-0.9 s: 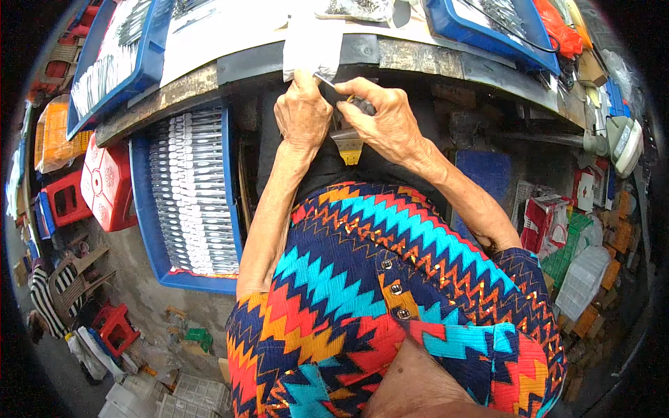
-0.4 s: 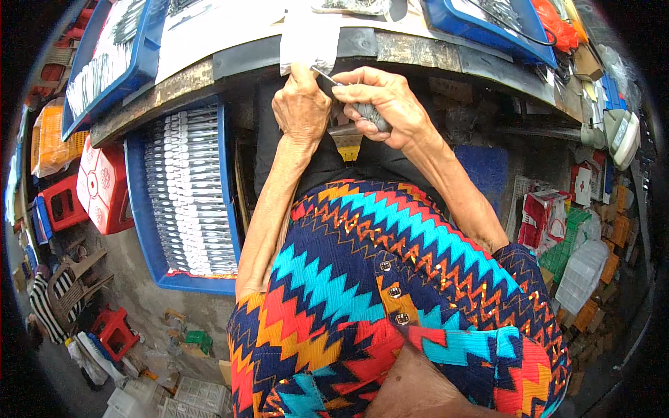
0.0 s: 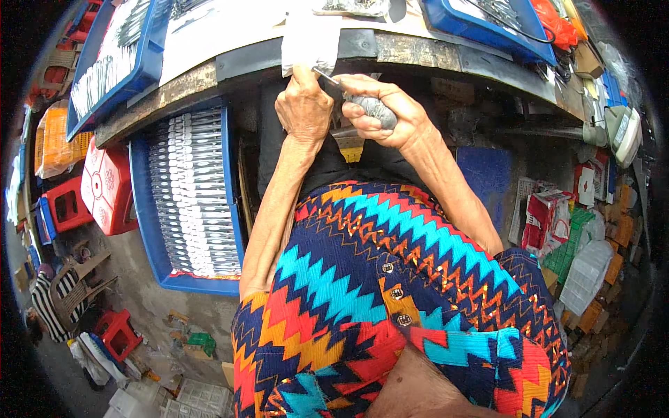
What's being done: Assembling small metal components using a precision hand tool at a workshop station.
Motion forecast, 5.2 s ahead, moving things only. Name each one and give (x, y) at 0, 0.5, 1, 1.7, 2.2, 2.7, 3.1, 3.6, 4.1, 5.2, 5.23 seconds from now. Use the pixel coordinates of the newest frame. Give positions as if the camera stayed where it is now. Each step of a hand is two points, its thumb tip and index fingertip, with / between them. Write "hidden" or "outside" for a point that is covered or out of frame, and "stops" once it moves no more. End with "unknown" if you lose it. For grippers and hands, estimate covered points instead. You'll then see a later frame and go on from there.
screwdriver with gray wrapped handle: (360, 101) (353, 107) (350, 98) (351, 96) (359, 106) (358, 103) (347, 143) stops
slim silver metal component: (314, 73) (307, 74) (304, 77) (309, 76) (309, 75) (309, 74) (309, 77) (166, 185) (165, 209) hidden hidden
right hand: (350, 84)/(341, 81) (348, 97)/(335, 91) (341, 104)/(336, 89) (347, 107)/(342, 89) (349, 105)/(339, 91) (349, 101)/(339, 89) (346, 149)/(341, 139) stops

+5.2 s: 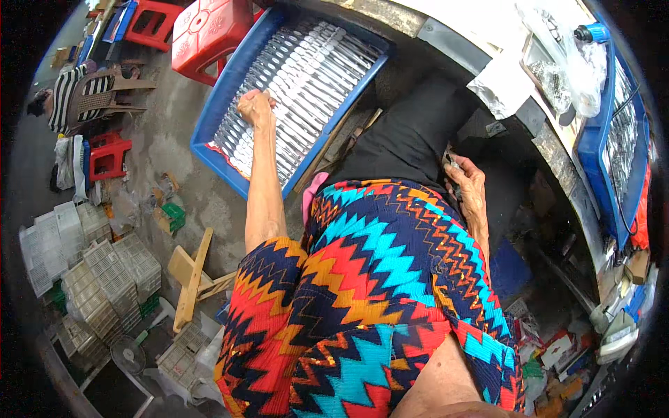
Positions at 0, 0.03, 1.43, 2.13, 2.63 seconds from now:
screwdriver with gray wrapped handle: (452, 165) (454, 165) (449, 170) (462, 175) (493, 181)
left hand: (263, 91)/(261, 93) (262, 92)/(259, 93) outside (489, 116)/(489, 114) (482, 112)/(484, 117)
right hand: (449, 168)/(446, 160) (449, 168)/(447, 160) (440, 170)/(438, 163) (458, 178)/(454, 167) (491, 186)/(485, 172)

